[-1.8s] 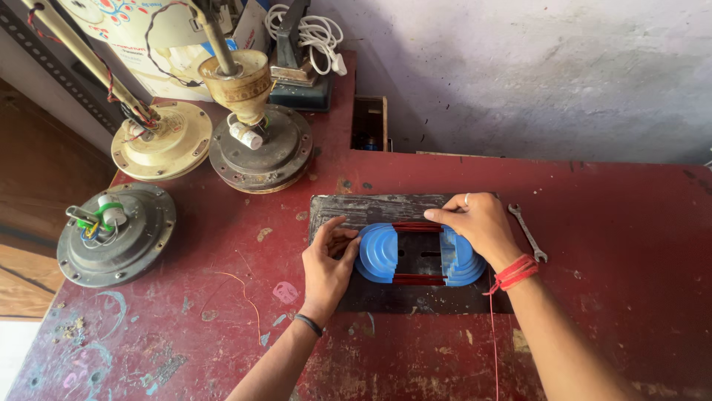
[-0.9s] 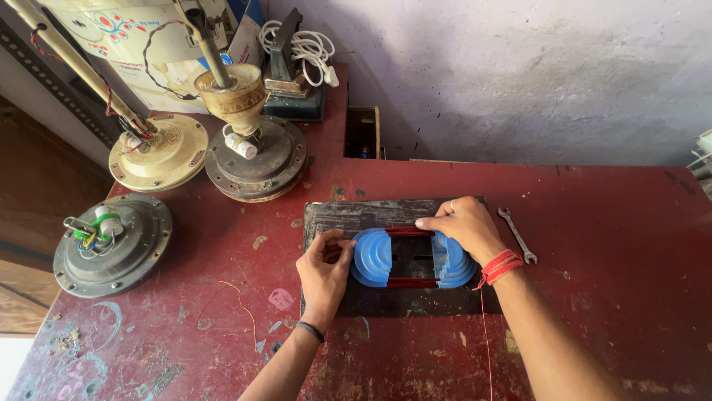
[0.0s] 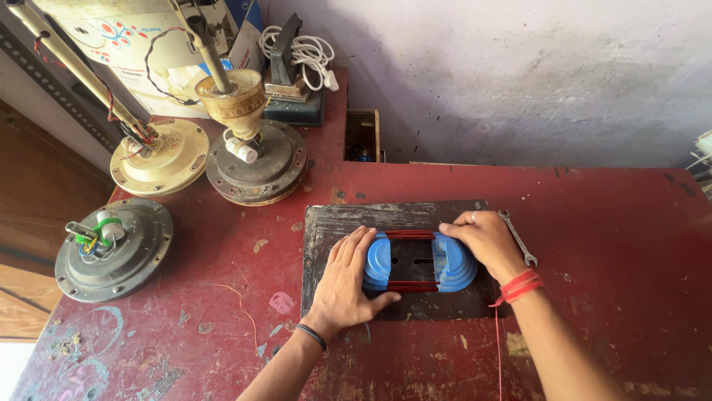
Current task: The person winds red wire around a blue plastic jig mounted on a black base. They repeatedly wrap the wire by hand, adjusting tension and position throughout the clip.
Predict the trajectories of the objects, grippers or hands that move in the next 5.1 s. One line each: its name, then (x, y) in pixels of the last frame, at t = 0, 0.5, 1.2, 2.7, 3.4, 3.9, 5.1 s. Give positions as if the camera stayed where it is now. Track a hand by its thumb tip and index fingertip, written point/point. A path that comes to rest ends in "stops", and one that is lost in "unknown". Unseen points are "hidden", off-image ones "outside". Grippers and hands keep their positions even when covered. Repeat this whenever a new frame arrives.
left hand: (394, 296)/(370, 229) (395, 286)/(372, 230) (396, 285)/(373, 230) (379, 285)/(371, 231) (350, 274)/(359, 231) (350, 255)/(353, 229) (352, 242)/(346, 235)
right hand: (443, 227)/(447, 232) (471, 240)/(471, 248) (472, 280)/(472, 276) (388, 333)/(385, 337) (421, 265)/(414, 274) (423, 225)/(423, 219) (420, 227)/(434, 225)

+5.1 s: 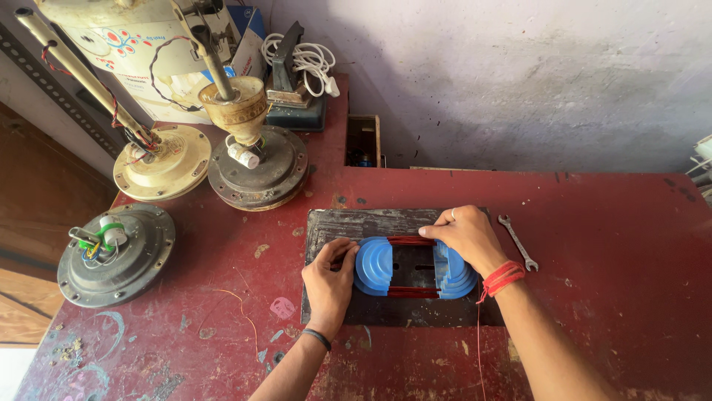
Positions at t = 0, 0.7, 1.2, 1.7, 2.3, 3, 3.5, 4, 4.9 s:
left hand: (355, 247)/(349, 240) (401, 298)/(374, 233) (404, 292)/(377, 235) (403, 292)/(375, 237) (401, 293)/(374, 235) (407, 306)/(367, 230) (405, 298)/(367, 230) (382, 292)/(373, 235) (356, 288)/(359, 243)
right hand: (422, 233)/(436, 231) (430, 232)/(444, 235) (457, 236)/(461, 246) (472, 252)/(476, 259) (475, 288)/(477, 288) (415, 313)/(423, 300) (375, 324)/(376, 305) (400, 329)/(397, 340) (434, 278)/(432, 272)

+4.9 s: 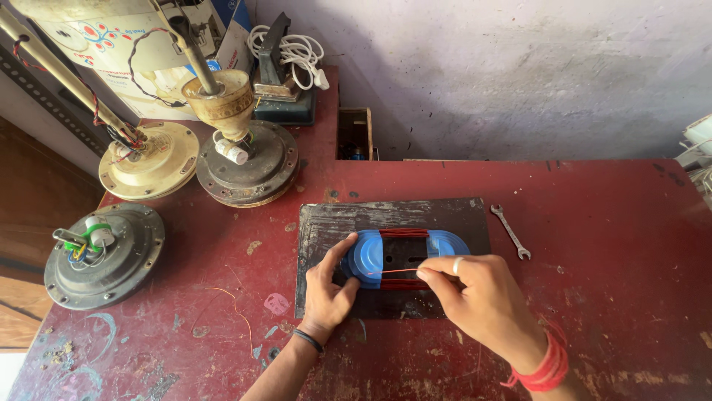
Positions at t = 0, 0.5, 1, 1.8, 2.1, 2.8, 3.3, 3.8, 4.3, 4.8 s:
left hand: (347, 283)/(350, 238) (338, 268)/(346, 237) (342, 250)/(333, 227) (341, 249)/(346, 240) (337, 253)/(343, 242) (390, 304)/(383, 283) (402, 310)/(399, 284) (396, 294)/(397, 270) (350, 235)/(349, 213) (360, 256)/(364, 232)
right hand: (424, 272)/(422, 266) (391, 213)/(395, 212) (394, 221)/(409, 218) (440, 228)/(446, 233) (446, 224)/(452, 234) (452, 225)/(459, 237) (448, 224)/(454, 237) (449, 225)/(454, 235) (447, 225)/(453, 237) (444, 229)/(450, 237)

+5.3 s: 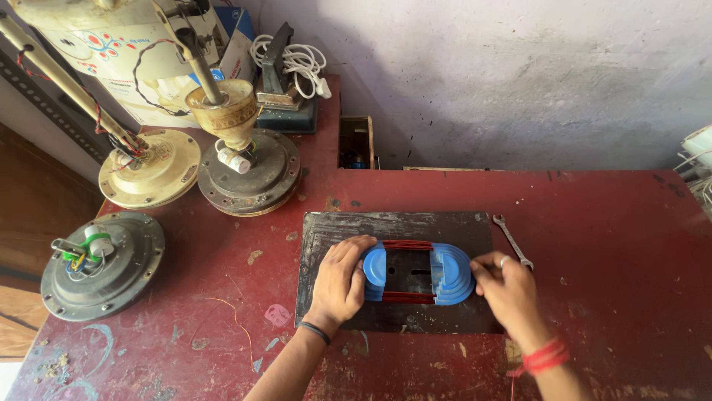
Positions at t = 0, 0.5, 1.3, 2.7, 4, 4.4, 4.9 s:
red winding wire: (409, 245) (410, 245) (408, 245) (409, 243) (393, 293) (407, 297) (397, 243)
left hand: (361, 268)/(371, 239) (388, 295)/(377, 236) (404, 309)/(371, 235) (364, 291)/(370, 246) (345, 277)/(355, 239) (343, 262)/(355, 238) (387, 299)/(372, 242)
right hand: (475, 267)/(472, 268) (472, 282)/(473, 284) (387, 325)/(399, 302) (366, 338)/(367, 318) (373, 254)/(375, 254) (373, 234)/(381, 232) (394, 237)/(412, 242)

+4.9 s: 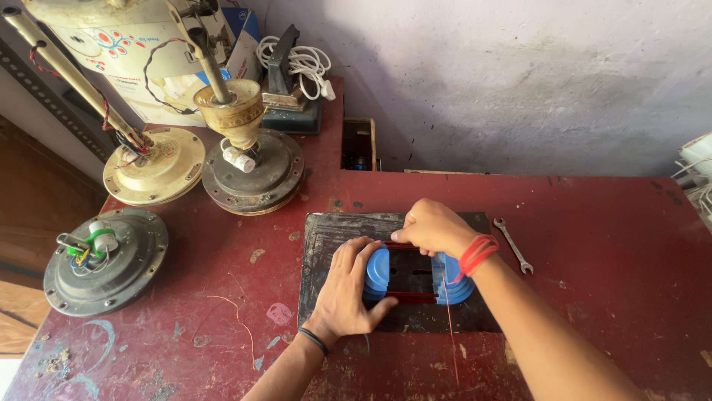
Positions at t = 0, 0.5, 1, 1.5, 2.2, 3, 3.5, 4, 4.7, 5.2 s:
red winding wire: (399, 245) (422, 300) (416, 244) (415, 246) (414, 245) (416, 246) (415, 247) (413, 246) (414, 247) (419, 246)
left hand: (390, 300)/(376, 243) (399, 301)/(382, 245) (396, 300)/(380, 242) (397, 297)/(382, 241) (399, 297)/(381, 240) (401, 299)/(376, 237) (405, 306)/(370, 236) (383, 303)/(375, 240) (382, 303)/(378, 242) (368, 298)/(377, 248)
right hand: (397, 238)/(414, 244) (416, 221)/(400, 229) (447, 243)/(448, 244) (465, 247)/(464, 255) (475, 292)/(476, 295) (386, 341)/(402, 310) (359, 343)/(377, 308) (395, 344)/(396, 340) (476, 317)/(449, 322) (451, 295)/(447, 290)

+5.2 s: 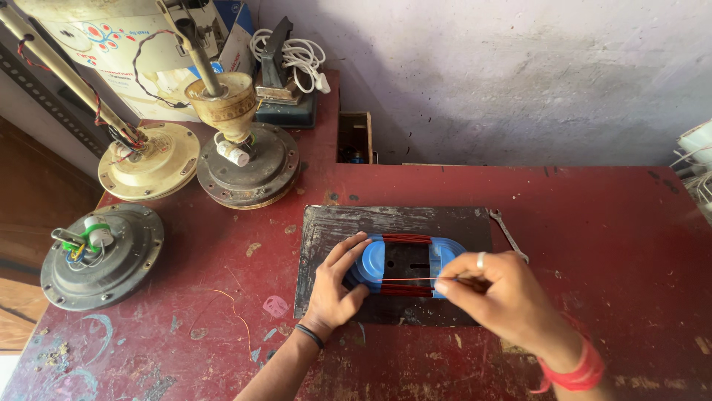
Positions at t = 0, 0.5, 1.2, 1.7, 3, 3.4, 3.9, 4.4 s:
red winding wire: (408, 238) (382, 234) (400, 238) (404, 240) (412, 244) (409, 242) (404, 236) (405, 236)
left hand: (359, 291)/(368, 241) (340, 271)/(345, 222) (340, 255)/(331, 221) (346, 245)/(335, 233) (395, 295)/(370, 233) (395, 294)/(371, 235) (395, 290)/(367, 235) (398, 313)/(404, 299)
right hand: (440, 286)/(436, 281) (387, 230)/(389, 228) (402, 231)/(416, 232) (407, 233)/(419, 231) (461, 246)/(460, 255) (472, 275)/(472, 279) (466, 269)/(463, 269) (466, 272)/(466, 272)

